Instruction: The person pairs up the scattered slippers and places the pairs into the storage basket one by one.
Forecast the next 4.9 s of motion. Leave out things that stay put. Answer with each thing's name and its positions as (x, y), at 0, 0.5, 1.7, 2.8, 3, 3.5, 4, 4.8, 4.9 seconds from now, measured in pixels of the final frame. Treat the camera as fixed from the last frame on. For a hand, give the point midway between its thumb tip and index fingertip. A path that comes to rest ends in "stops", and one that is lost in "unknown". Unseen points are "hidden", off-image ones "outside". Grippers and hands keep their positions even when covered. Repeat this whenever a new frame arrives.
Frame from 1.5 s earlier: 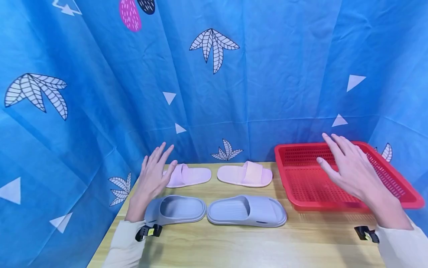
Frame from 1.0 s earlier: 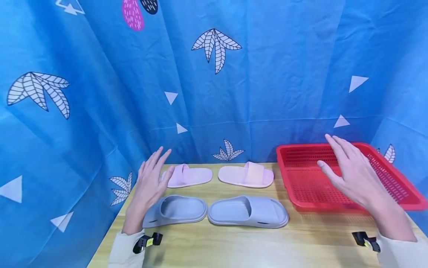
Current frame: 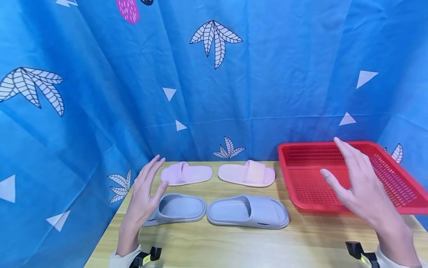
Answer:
left hand: (162, 172) (162, 180) (170, 197) (179, 207) (176, 207) (171, 209) (168, 208) stops
right hand: (327, 159) (305, 171) (270, 200) (248, 217) (247, 216) (249, 215) (247, 213) stops

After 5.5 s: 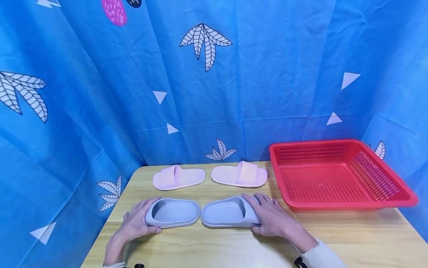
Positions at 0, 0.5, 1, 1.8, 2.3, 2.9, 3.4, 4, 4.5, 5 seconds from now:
gray slipper: (165, 213) (165, 213) (163, 211) (162, 192) (167, 184) (171, 174) (175, 164) (172, 164) (178, 165) (190, 165)
gray slipper: (239, 212) (240, 212) (238, 205) (233, 182) (255, 166) (283, 156) (300, 149) (311, 150) (309, 154) (300, 156)
left hand: (157, 214) (158, 215) (155, 214) (152, 196) (154, 187) (157, 178) (160, 168) (156, 168) (163, 169) (176, 170)
right hand: (243, 213) (244, 213) (243, 205) (245, 186) (271, 172) (302, 165) (321, 158) (334, 159) (330, 162) (321, 163)

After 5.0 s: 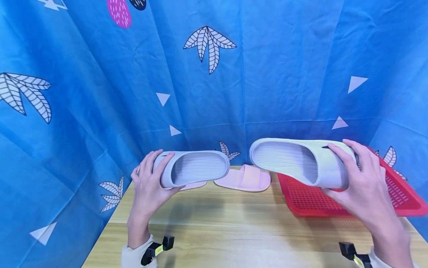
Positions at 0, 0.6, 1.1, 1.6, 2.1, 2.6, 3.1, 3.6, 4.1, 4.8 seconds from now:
gray slipper: (190, 168) (198, 171) (200, 170) (203, 171) (206, 171) (209, 172) (210, 173) (207, 175) (206, 176) (204, 179)
gray slipper: (303, 162) (294, 165) (288, 167) (280, 170) (273, 172) (270, 173) (265, 175) (260, 177) (257, 179) (253, 181)
left hand: (176, 173) (185, 174) (189, 173) (194, 173) (197, 175) (201, 175) (203, 176) (206, 177) unknown
right hand: (326, 171) (316, 174) (309, 176) (301, 178) (295, 180) (291, 182) (286, 183) (283, 183) (279, 185) (273, 187)

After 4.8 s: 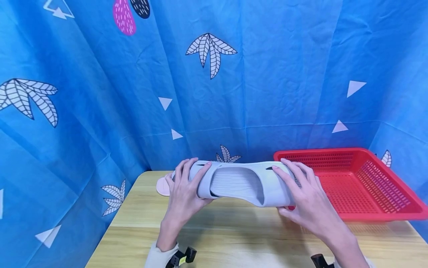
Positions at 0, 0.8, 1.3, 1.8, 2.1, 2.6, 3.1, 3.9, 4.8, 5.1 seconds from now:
gray slipper: (205, 182) (208, 183) (211, 186) (217, 188) (220, 189) (223, 190) (226, 192) (226, 191) (225, 188) (225, 187)
gray slipper: (253, 184) (250, 186) (249, 189) (249, 191) (249, 192) (249, 193) (249, 194) (251, 192) (254, 186) (254, 183)
left hand: (211, 182) (215, 184) (216, 186) (222, 188) (224, 189) (228, 190) (229, 192) (230, 192) (227, 188) (227, 187)
right hand: (274, 190) (270, 192) (266, 192) (262, 195) (259, 195) (256, 197) (252, 196) (255, 195) (297, 196) (310, 201)

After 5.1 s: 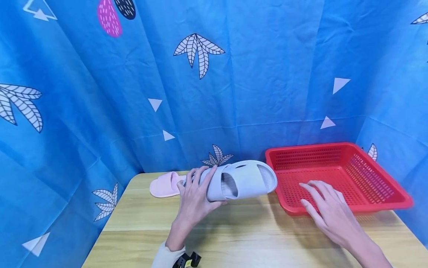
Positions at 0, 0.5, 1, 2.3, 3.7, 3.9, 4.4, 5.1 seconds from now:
gray slipper: (217, 185) (216, 183) (219, 180) (274, 171) (304, 191) (305, 192) (310, 197) (299, 203)
gray slipper: (245, 180) (245, 176) (250, 168) (318, 157) (341, 190) (342, 193) (347, 195) (346, 196)
left hand: (219, 186) (218, 183) (224, 179) (281, 165) (305, 188) (306, 190) (307, 196) (297, 189)
right hand: (299, 196) (312, 203) (312, 210) (308, 215) (309, 215) (309, 215) (310, 215) (307, 208)

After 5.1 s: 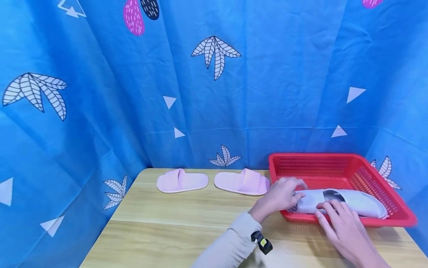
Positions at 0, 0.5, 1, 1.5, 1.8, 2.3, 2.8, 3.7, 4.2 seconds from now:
left hand: (305, 194) (290, 187) (266, 180) (241, 170) (225, 165) (209, 164) (196, 164) (184, 173) (182, 176)
right hand: (314, 213) (305, 199) (289, 186) (273, 176) (262, 172) (251, 173) (243, 175) (242, 177) (239, 178)

